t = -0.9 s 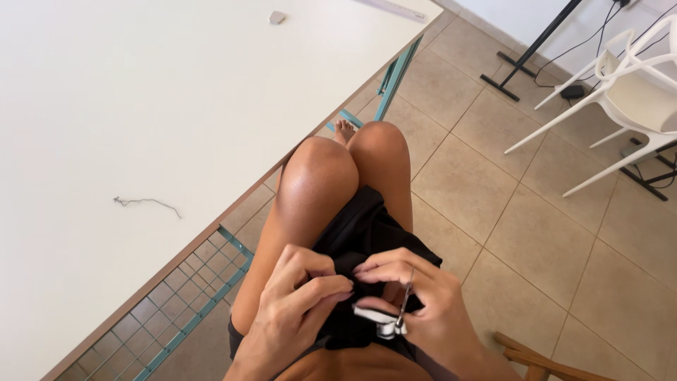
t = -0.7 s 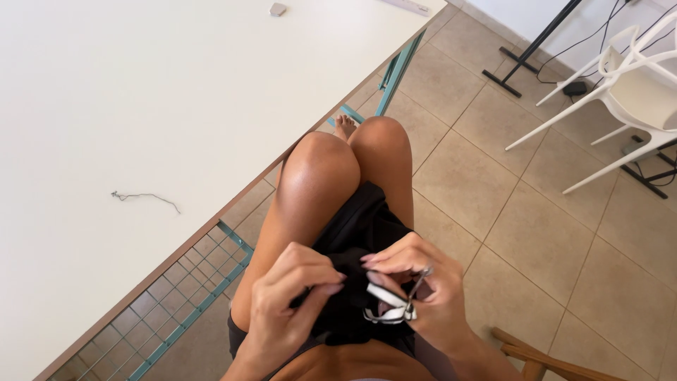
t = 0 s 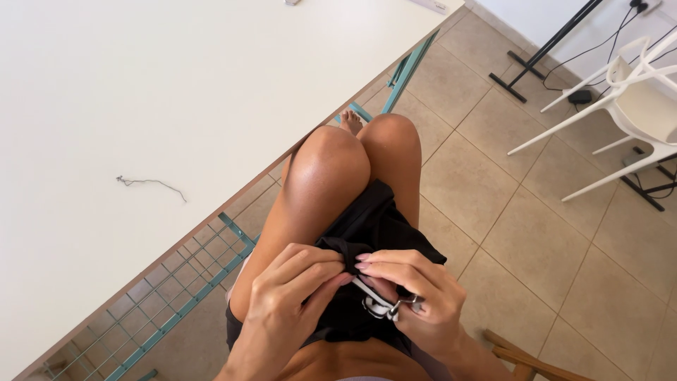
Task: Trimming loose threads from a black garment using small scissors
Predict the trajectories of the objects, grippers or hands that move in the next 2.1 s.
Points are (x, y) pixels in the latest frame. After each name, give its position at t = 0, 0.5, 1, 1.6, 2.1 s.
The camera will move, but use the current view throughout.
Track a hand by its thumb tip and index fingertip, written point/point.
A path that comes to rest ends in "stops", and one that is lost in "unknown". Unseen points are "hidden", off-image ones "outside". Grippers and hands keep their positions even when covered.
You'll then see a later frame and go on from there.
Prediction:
small metal scissors with white ribbon: (400, 305) (405, 298) (423, 274) (371, 311) (372, 309)
left hand: (348, 274)/(345, 272) (347, 283)/(349, 285) (348, 288)/(344, 289) (341, 280)/(346, 287) (343, 284)/(355, 289)
right hand: (369, 268)/(361, 268) (366, 273)/(361, 272) (378, 273)/(393, 256) (371, 341)/(348, 317) (357, 343)/(342, 316)

